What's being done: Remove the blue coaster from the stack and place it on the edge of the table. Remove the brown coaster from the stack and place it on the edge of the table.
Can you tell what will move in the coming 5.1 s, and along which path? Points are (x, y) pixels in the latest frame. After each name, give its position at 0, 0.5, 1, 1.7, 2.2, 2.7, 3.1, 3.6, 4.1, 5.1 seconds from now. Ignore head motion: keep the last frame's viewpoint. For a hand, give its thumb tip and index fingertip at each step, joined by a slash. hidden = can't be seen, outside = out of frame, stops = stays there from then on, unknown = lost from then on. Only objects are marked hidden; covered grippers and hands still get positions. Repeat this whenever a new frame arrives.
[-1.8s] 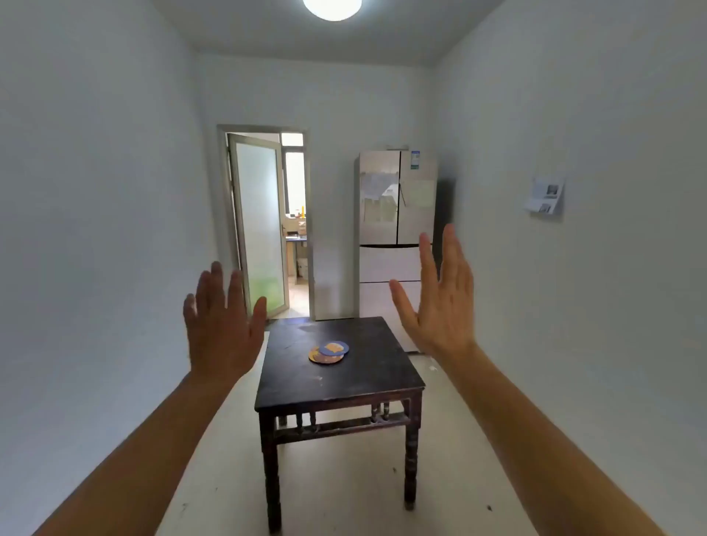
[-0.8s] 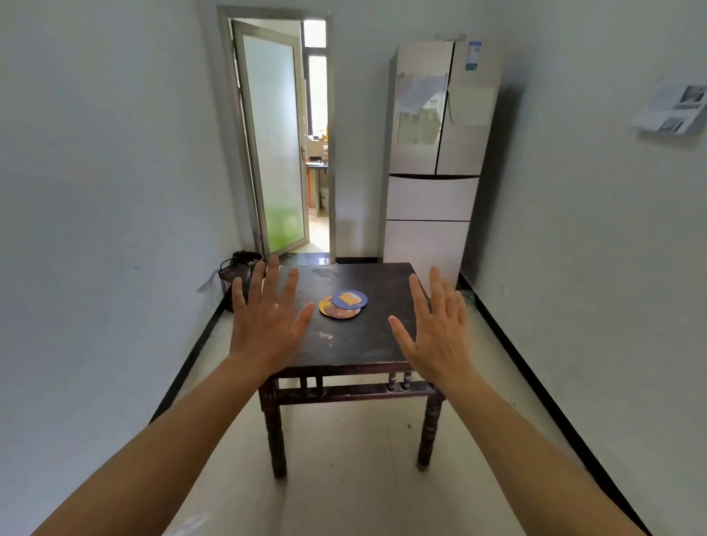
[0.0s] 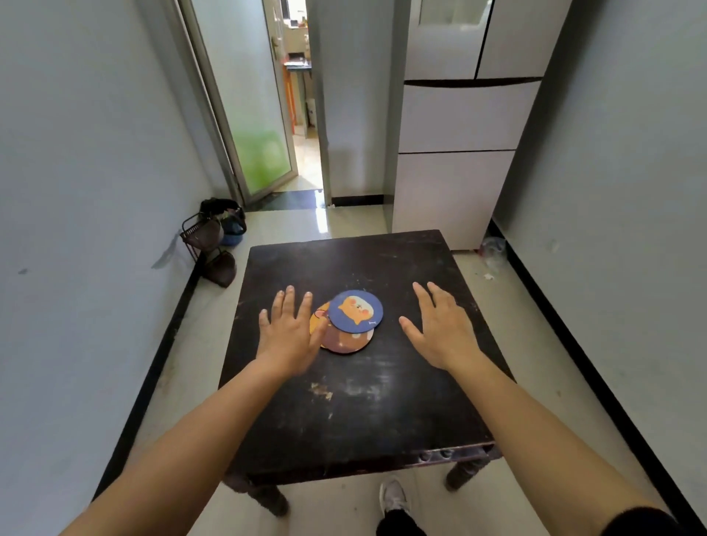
blue dog coaster: (356, 311) (356, 306) (355, 314) (360, 359) (366, 410) (367, 415) (370, 405) stops
left hand: (323, 318)/(305, 290) (340, 312)/(332, 323) (339, 322)/(339, 329) (336, 361)/(338, 348) (332, 420)/(332, 407) (335, 421)/(330, 414) (342, 287)/(331, 263) (414, 155)/(394, 113) (572, 192)/(547, 161) (465, 171)/(435, 160)
right hand: (403, 316)/(420, 281) (373, 296)/(377, 278) (368, 295)/(367, 297) (390, 356)/(393, 355) (401, 416)/(402, 417) (404, 414)/(408, 416) (424, 277)/(441, 259) (512, 130)/(563, 76) (654, 177)/(690, 133) (481, 153)/(477, 124)

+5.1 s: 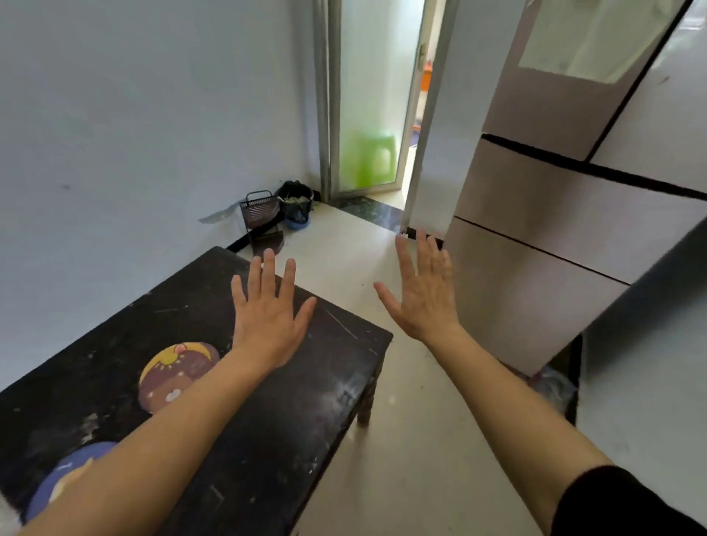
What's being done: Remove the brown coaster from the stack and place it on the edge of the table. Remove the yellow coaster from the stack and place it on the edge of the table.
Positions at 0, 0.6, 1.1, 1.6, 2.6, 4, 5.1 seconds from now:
brown bear coaster with sun: (175, 382) (175, 382) (175, 380) (177, 384) (286, 434) stops
left hand: (308, 297)/(286, 260) (191, 314)/(154, 308) (165, 390)/(127, 401) (156, 404)/(155, 404) (265, 465)/(263, 465) (127, 183)/(66, 150) (297, 154)/(267, 140)
right hand: (379, 281)/(403, 236) (241, 273)/(236, 239) (203, 349)/(192, 333) (196, 366)/(198, 364) (306, 403)/(309, 405) (216, 163)/(220, 117) (319, 141)/(310, 114)

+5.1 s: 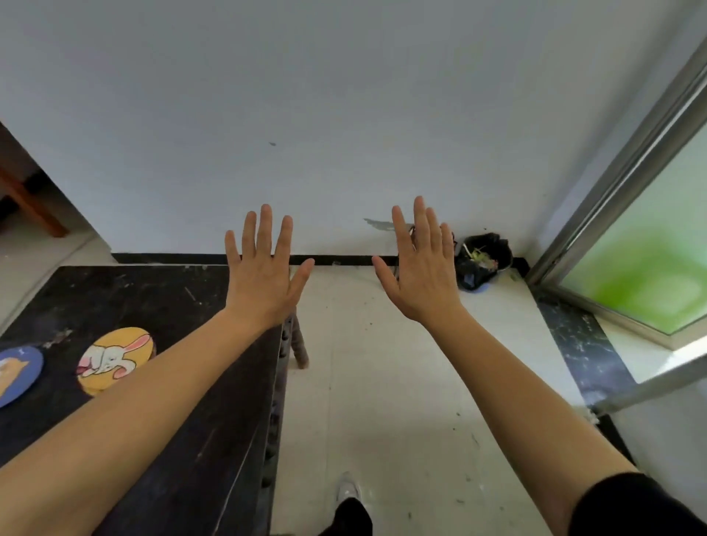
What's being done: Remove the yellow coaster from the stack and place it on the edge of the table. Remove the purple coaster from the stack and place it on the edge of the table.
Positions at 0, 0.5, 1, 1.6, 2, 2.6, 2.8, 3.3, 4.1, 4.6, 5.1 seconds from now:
yellow rabbit coaster: (114, 358) (114, 358) (114, 358) (114, 358) (115, 357) (124, 324) (140, 323) (227, 371) (236, 374) stops
left hand: (309, 260)/(284, 216) (235, 209)/(202, 188) (119, 242)/(68, 242) (121, 345)/(91, 365) (139, 373)/(117, 373) (89, 337)/(92, 331) (107, 345)/(110, 336) (231, 399)/(223, 404) (241, 409)/(247, 412) (49, 302)/outside (129, 215)/(83, 216)
right hand: (378, 257)/(401, 210) (289, 187)/(294, 149) (157, 209)/(137, 177) (151, 302)/(138, 288) (129, 339)/(144, 334) (118, 301)/(114, 305) (139, 303)/(141, 305) (227, 344)/(217, 350) (234, 347)/(228, 352) (102, 249)/(80, 220) (151, 178)/(132, 148)

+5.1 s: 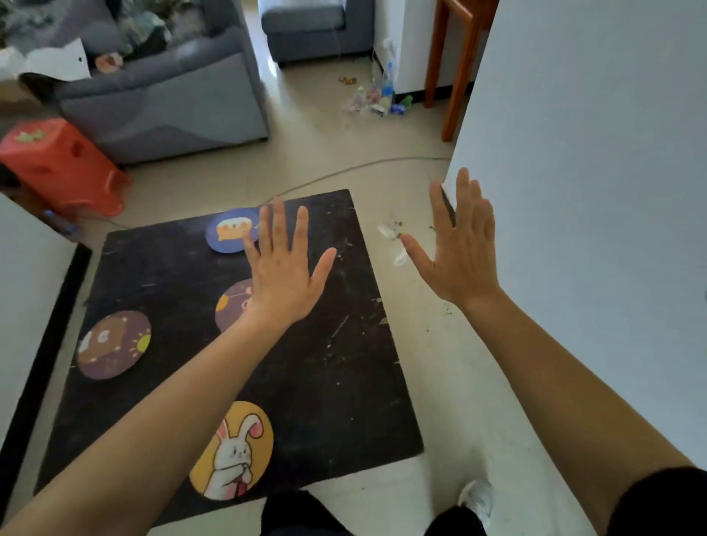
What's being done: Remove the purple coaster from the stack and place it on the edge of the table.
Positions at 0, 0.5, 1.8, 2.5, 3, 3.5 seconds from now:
purple bear coaster with balloon: (233, 305) (233, 305) (233, 305) (270, 302) (299, 291) (348, 298)
left hand: (327, 251)/(299, 213) (433, 239)/(389, 208) (243, 307)/(226, 341) (274, 316)/(266, 323) (305, 317)/(295, 324) (359, 318)/(347, 335)
right hand: (406, 232)/(438, 181) (497, 208)/(516, 151) (241, 247)/(207, 228) (262, 278)/(257, 283) (296, 261)/(293, 265) (345, 270)/(337, 272)

